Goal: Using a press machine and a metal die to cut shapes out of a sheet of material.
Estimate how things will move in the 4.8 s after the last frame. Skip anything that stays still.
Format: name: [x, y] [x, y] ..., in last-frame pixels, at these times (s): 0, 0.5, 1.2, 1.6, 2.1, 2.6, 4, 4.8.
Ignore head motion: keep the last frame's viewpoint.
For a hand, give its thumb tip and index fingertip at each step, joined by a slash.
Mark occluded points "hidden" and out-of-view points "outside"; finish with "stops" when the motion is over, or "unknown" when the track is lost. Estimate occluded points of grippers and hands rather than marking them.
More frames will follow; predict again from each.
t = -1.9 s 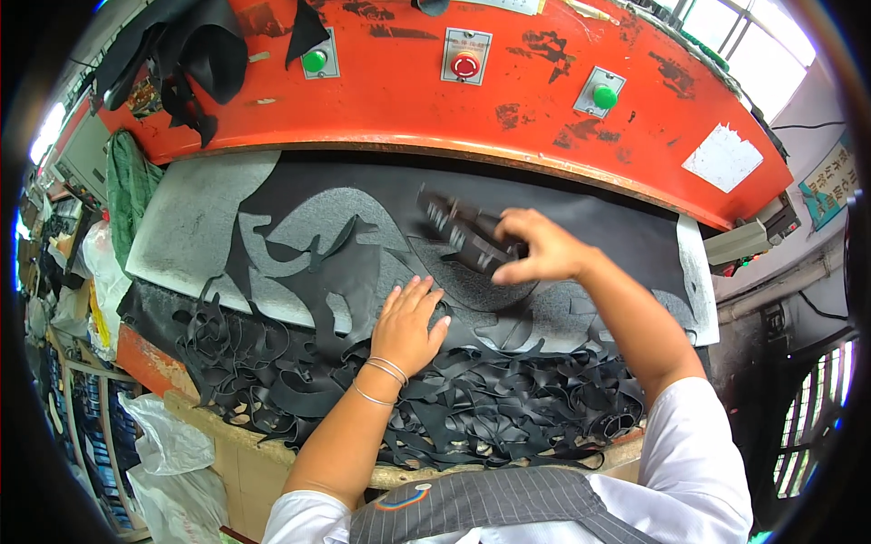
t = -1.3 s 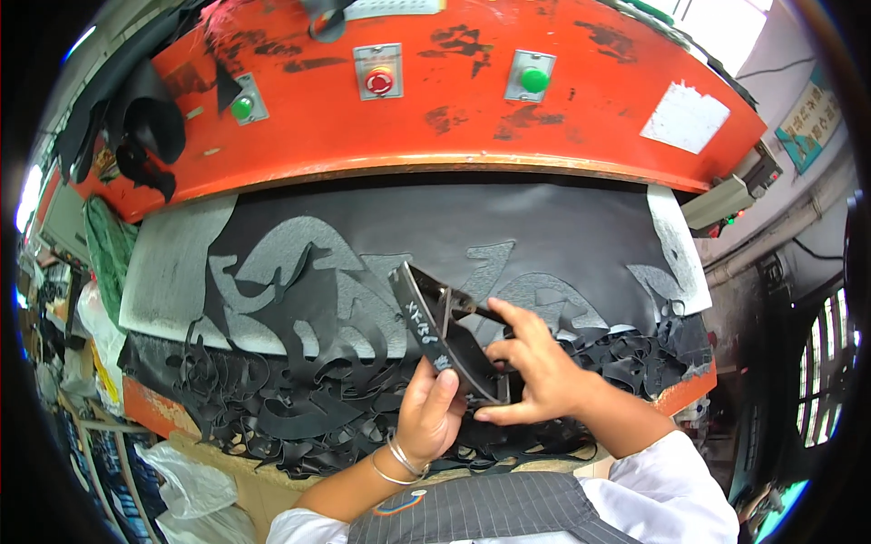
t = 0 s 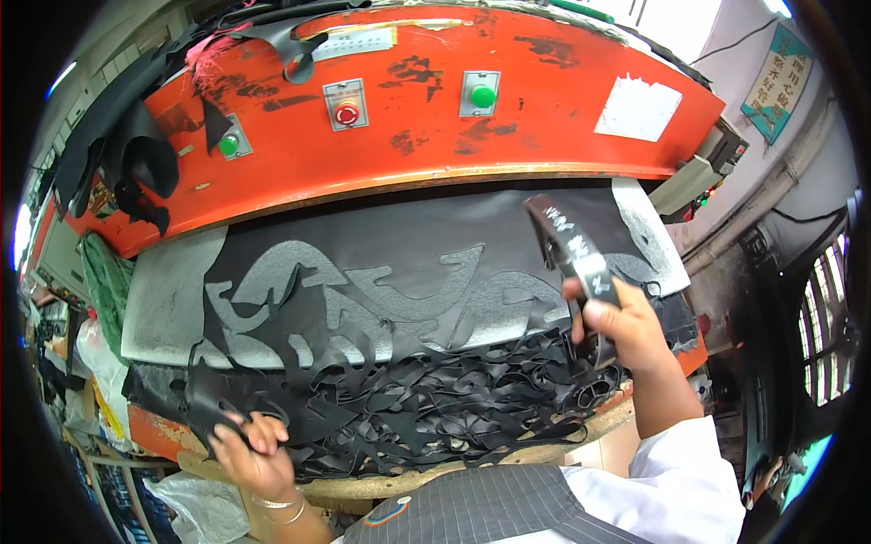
curved metal cutting die: [574, 272] [504, 270] [460, 244] [454, 242] [468, 236] [470, 233] hidden hidden
sliding press table with cutting board: [408, 347] [408, 347] [408, 347] [408, 347] [408, 347] [408, 347] [408, 347] [407, 373]
left hand: [212, 429]/[239, 416] [439, 373]/[418, 314] [413, 280]/[407, 262] [408, 281]/[398, 267] [393, 287]/[388, 278] [391, 285]/[387, 276] [165, 244]/[177, 261] [428, 491]/[415, 479]
right hand: [585, 310]/[568, 286] [563, 216]/[552, 209] [478, 190]/[474, 201] [467, 193]/[462, 206] [521, 271]/[528, 232] [526, 264]/[532, 241] [529, 183]/[548, 187] [505, 485]/[499, 458]

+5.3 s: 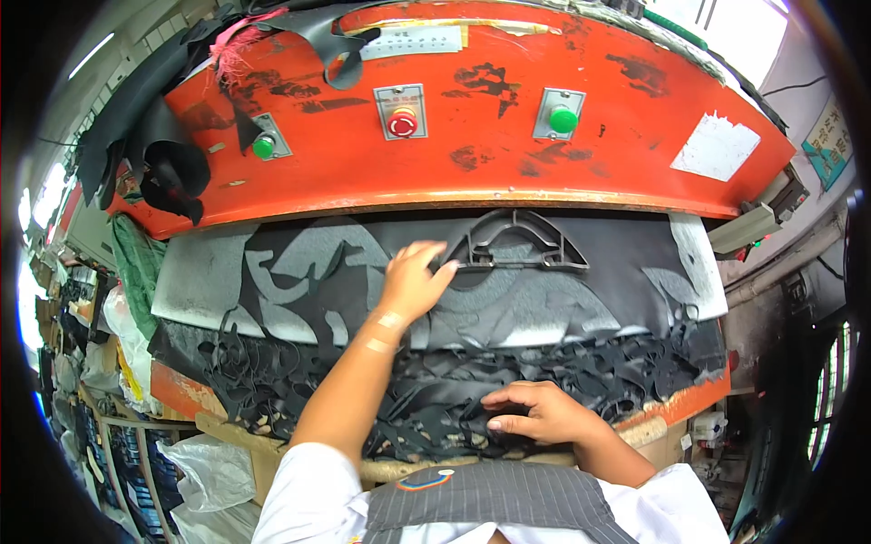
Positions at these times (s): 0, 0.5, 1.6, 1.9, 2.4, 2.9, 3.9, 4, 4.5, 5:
curved metal cutting die: [514, 245] [543, 255] [434, 221] [431, 213] [436, 214] [435, 212] hidden hidden hidden [432, 220]
sliding press table with cutting board: [435, 340] [435, 340] [435, 340] [435, 340] [435, 340] [435, 340] [435, 340] [435, 340] [434, 340] [515, 329]
left hand: [455, 267]/[442, 245] [498, 263]/[506, 244] [479, 306]/[465, 266] [431, 265]/[426, 253] [401, 240]/[384, 208] [400, 234]/[382, 203] [299, 271]/[290, 289] [389, 405]/[374, 409] [439, 478]/[433, 463] [387, 273]/[384, 261]
right hand: [491, 429]/[486, 405] [552, 326]/[552, 304] [470, 262]/[450, 228] [463, 251]/[441, 220] [475, 235]/[488, 204] [472, 235]/[487, 204] [555, 215]/[602, 173] [499, 365]/[513, 323] [471, 480]/[464, 458] [456, 308]/[452, 281]

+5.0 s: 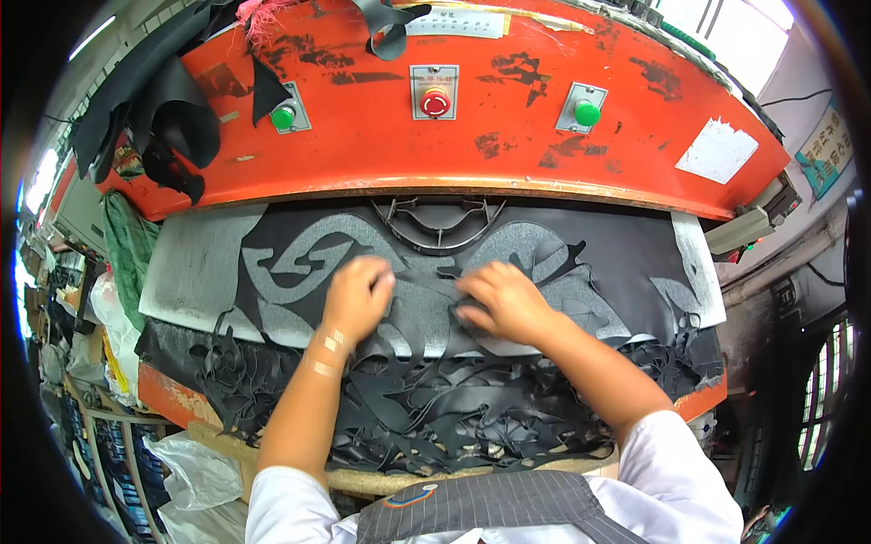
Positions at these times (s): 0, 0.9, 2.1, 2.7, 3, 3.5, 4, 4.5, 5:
curved metal cutting die: [438, 223] [613, 259] [573, 414] [700, 357] [692, 349] [669, 279] [623, 269] [640, 261] [639, 259]
curved black leather cutout: hidden [594, 317] [465, 425] [563, 443] [591, 442] [436, 428] [495, 394] stops
left hand: [390, 279]/[386, 267] [362, 225]/[345, 205] [473, 375]/[502, 384] [543, 392]/[576, 400] [584, 380]/[616, 392] [432, 402]/[436, 413] [618, 336]/[610, 317] [610, 319]/[608, 311] [620, 320]/[619, 315]
right hand: [465, 316]/[461, 287] [634, 332]/[640, 300] [590, 426]/[567, 406] [721, 356]/[694, 356] [712, 361]/[682, 348] [669, 233]/[662, 245] [619, 227]/[620, 236] [675, 259]/[674, 242] [668, 251]/[673, 239]

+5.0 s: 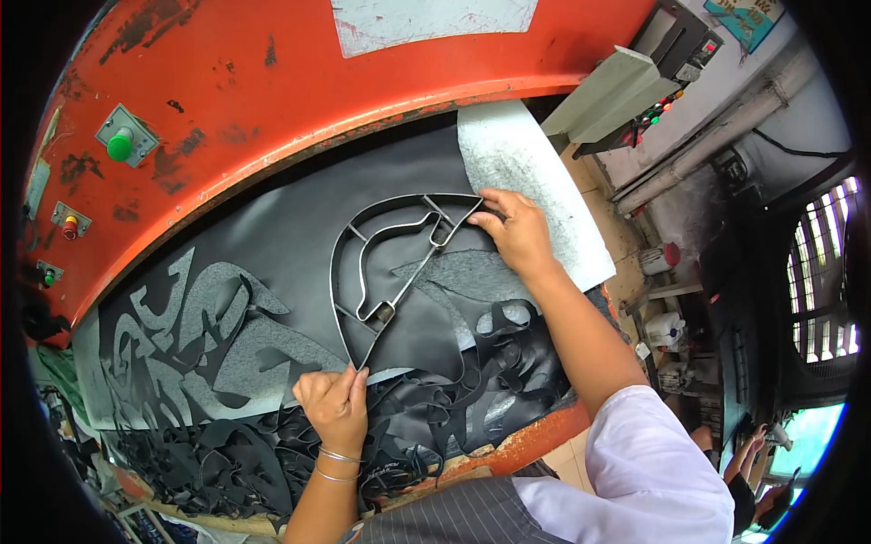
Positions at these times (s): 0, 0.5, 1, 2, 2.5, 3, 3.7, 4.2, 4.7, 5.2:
curved metal cutting die: [392, 265] [395, 265] [391, 270] [397, 279] [379, 341] [379, 341] [379, 341] [379, 341] [407, 272] [571, 309]
sliding press table with cutting board: [354, 367] [354, 367] [354, 367] [354, 367] [354, 367] [354, 367] [322, 399] [324, 393] [304, 397] [304, 397]
left hand: [363, 373]/[354, 371] [362, 383]/[357, 369] [383, 409]/[361, 379] [389, 410]/[369, 383] [289, 435]/[243, 399] [85, 424]/[83, 441] outside/[349, 536] [369, 533]/[356, 522] [327, 337]/[314, 307] [339, 352]/[313, 317]
right hand: [473, 218]/[481, 194] [475, 214]/[488, 187] [481, 229]/[486, 185] [485, 231]/[491, 195] [500, 274]/[514, 236] [148, 427]/[158, 407] [428, 515]/[448, 503] [425, 506]/[445, 486] [335, 314]/[355, 288] [616, 287]/[605, 268]

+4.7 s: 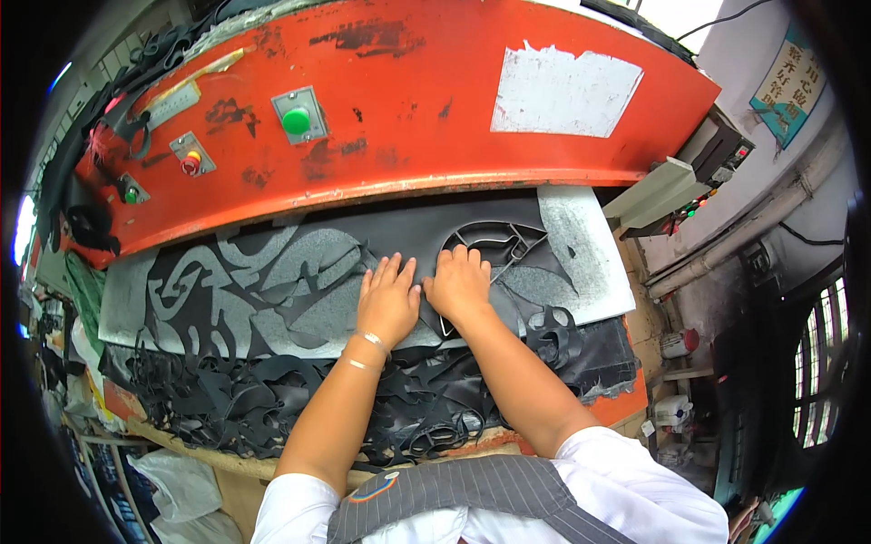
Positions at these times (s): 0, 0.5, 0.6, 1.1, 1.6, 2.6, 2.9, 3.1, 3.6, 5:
curved metal cutting die: [490, 258] [601, 293] [647, 318] [432, 230] [402, 224] [409, 220] [411, 227] [409, 234] stops
left hand: [418, 290]/[414, 266] [421, 307]/[409, 275] [425, 313]/[413, 283] [398, 280]/[382, 254] [358, 253]/[345, 222] [367, 241]/[356, 218] [370, 254]/[352, 212] [358, 303]/[352, 265] [129, 250]/[109, 252] [406, 380]/[402, 374]
right hand: [426, 278]/[446, 263] [632, 276]/[626, 268] [663, 306]/[657, 300] [468, 279]/[467, 266] [446, 253]/[439, 237] [456, 244]/[472, 215] [458, 248]/[473, 218] [463, 258]/[479, 212] [265, 223]/[274, 197] [432, 306]/[428, 281]

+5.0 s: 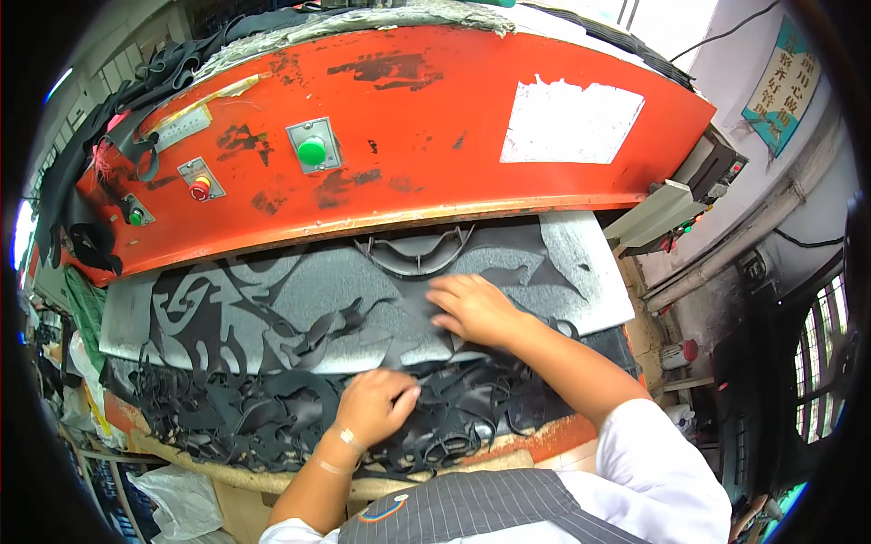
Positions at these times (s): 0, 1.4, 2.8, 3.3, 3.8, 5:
curved metal cutting die: [414, 250] [472, 235] [450, 220] [453, 218] [453, 219] hidden
left hand: [416, 394]/[411, 388] [437, 277]/[433, 249] [388, 256]/[384, 237] [386, 247]/[383, 238] [385, 246]/[380, 240] [137, 269]/[121, 249]
right hand: [438, 323]/[434, 299] [477, 218]/[488, 197] [498, 237]/[506, 202] [501, 236]/[510, 211] [500, 236]/[508, 211] [300, 201]/[319, 186]

